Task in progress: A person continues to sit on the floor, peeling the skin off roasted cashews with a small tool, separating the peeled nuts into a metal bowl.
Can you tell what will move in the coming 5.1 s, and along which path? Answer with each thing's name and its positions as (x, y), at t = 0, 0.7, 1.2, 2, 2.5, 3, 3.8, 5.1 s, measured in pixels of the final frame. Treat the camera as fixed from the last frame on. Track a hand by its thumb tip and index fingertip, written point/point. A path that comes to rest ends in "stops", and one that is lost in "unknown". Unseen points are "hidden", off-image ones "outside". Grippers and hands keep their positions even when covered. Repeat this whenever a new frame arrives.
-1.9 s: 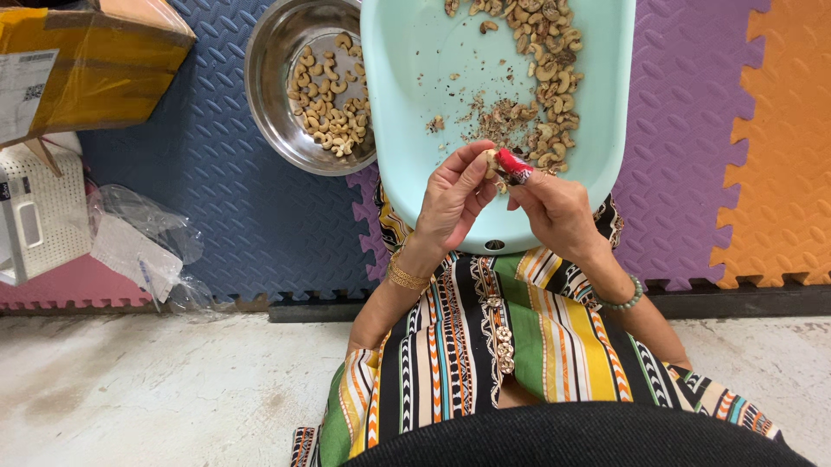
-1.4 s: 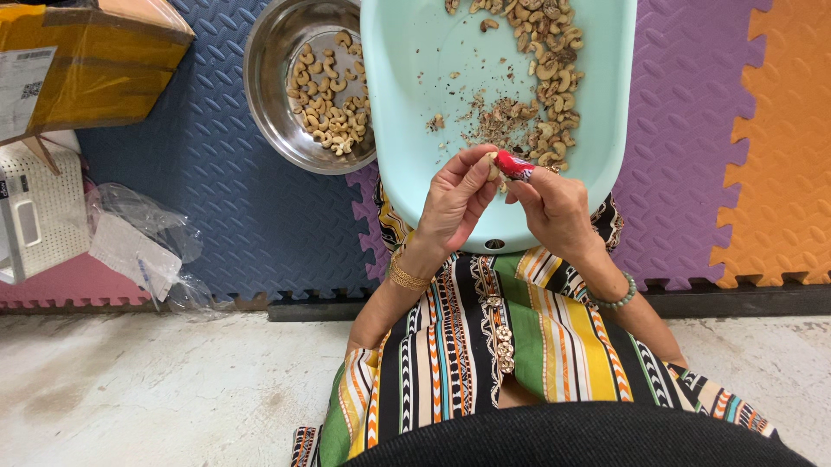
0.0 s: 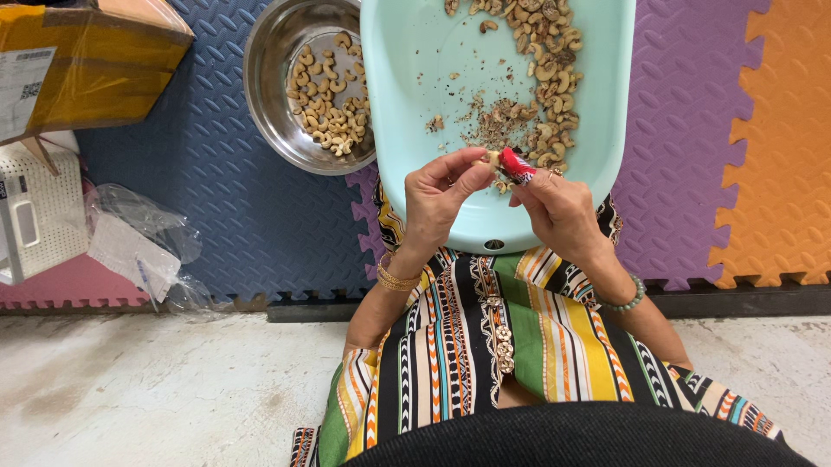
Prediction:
left hand: (488, 168)/(484, 147) (482, 161)/(483, 141) (480, 163)/(486, 144) (480, 171)/(485, 143) (480, 181)/(484, 152) (479, 182)/(483, 155) (482, 179)/(480, 152) (471, 160)/(484, 140)
right hand: (521, 186)/(511, 184) (517, 185)/(507, 181) (523, 176)/(509, 154) (527, 192)/(518, 158) (516, 193)/(503, 167) (514, 196)/(502, 168) (507, 189)/(503, 165) (509, 187)/(505, 151)

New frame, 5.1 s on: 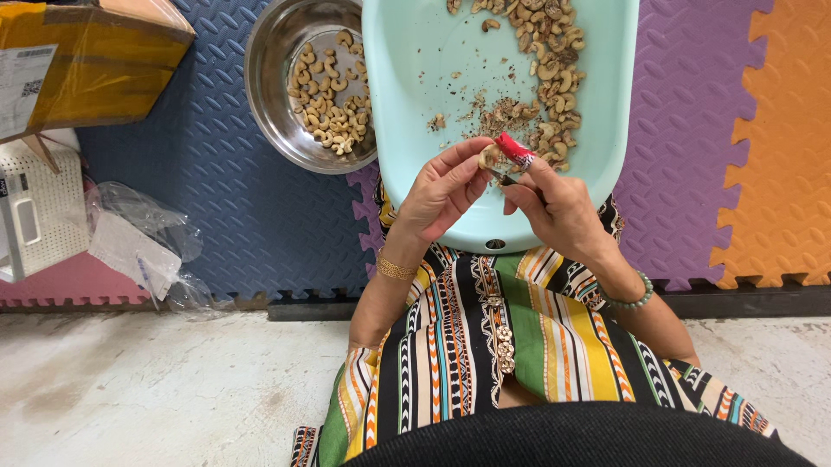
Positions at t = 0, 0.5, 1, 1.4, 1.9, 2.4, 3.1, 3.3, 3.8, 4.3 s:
right hand: (511, 188)/(507, 151) (509, 187)/(498, 163) (511, 187)/(500, 164) (511, 190)/(501, 159) (510, 192)/(500, 164) (511, 185)/(503, 166) (512, 184)/(514, 176) (509, 185)/(530, 185) (513, 184)/(515, 176) (513, 190)/(508, 164)

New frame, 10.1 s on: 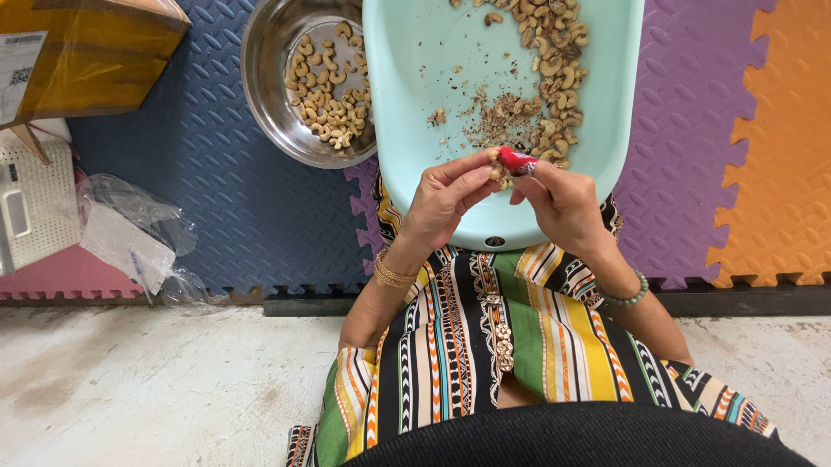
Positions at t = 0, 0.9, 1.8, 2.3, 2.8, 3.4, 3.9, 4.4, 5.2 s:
small black-handled peeling knife: (515, 175) (533, 176) (513, 176) (517, 174) (517, 173) (517, 173) (523, 168) (517, 178) (515, 177)
left hand: (487, 170)/(494, 148) (489, 166)/(493, 140) (495, 162)/(492, 138) (494, 159)/(494, 128) (495, 164)/(492, 129) (494, 166)/(495, 133) (495, 172)/(500, 138) stops
right hand: (519, 179)/(511, 176) (536, 185)/(529, 189) (515, 181)/(507, 169) (520, 181)/(513, 152) (519, 182)/(510, 167) (519, 179)/(514, 169) (518, 173)/(516, 178) (525, 188)/(520, 188) (523, 186)/(516, 183)

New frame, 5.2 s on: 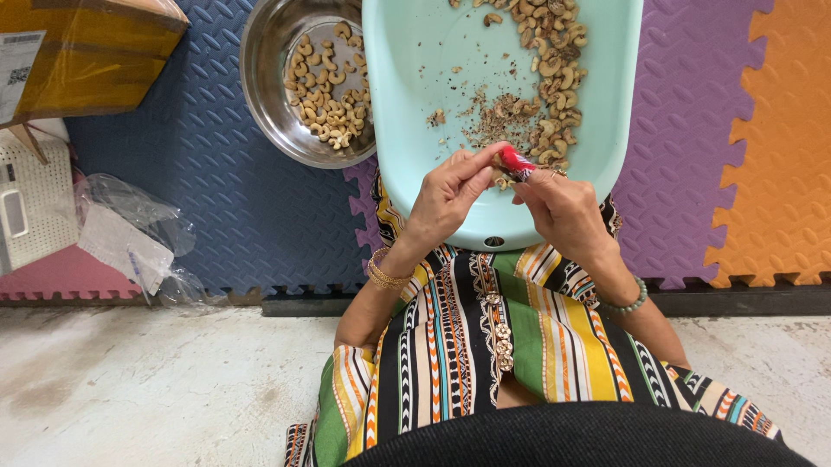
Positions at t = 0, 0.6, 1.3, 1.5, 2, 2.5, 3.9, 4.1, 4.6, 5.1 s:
cashew nut: (499, 158) (496, 156) (496, 163) (498, 159) (485, 167) (491, 170) (493, 183) (493, 187) (492, 189) (487, 191)
small black-handled peeling knife: (515, 176) (514, 178) (532, 165) (539, 169) (513, 191) (514, 191) (513, 198) (513, 203) (510, 206) (507, 200)
left hand: (485, 173)/(496, 141) (493, 165)/(500, 135) (486, 165)/(500, 142) (485, 165)/(490, 146) (475, 162)/(481, 147) (480, 168)/(488, 150) (482, 178)/(488, 163) stops
right hand: (523, 186)/(516, 183) (521, 184)/(511, 180) (534, 172)/(523, 147) (537, 176)/(533, 139) (515, 195)/(497, 190) (521, 198)/(506, 175) (519, 203)/(504, 180) (519, 209)/(504, 193) (521, 214)/(504, 188) (519, 210)/(506, 197)

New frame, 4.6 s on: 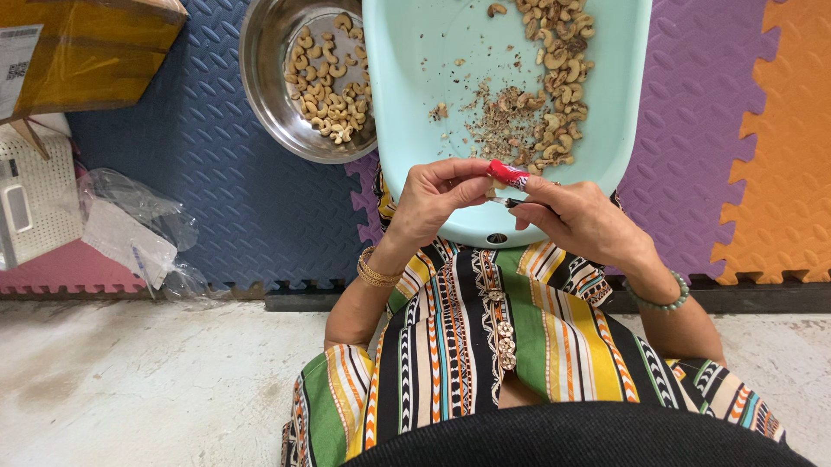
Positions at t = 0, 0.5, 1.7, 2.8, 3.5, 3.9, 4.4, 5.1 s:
cashew nut: (495, 184) (489, 187) (493, 188) (498, 177) (501, 175) (499, 173) (502, 173) (378, 139)
small black-handled peeling knife: (513, 202) (510, 196) (510, 194) (525, 189) (515, 199) (516, 196) (516, 191) (581, 150)
left hand: (489, 182)/(493, 165) (483, 176)/(490, 161) (485, 181)/(492, 164) (480, 175)/(491, 152) (490, 172)/(503, 152) (488, 170)/(499, 150) (489, 171)/(498, 151) (374, 145)/(366, 123)
right hand: (524, 211)/(506, 183) (522, 206)/(509, 193) (524, 204)/(526, 209) (529, 194)/(508, 170) (520, 206)/(513, 167) (524, 205)/(514, 181) (525, 201)/(515, 179) (580, 159)/(568, 134)

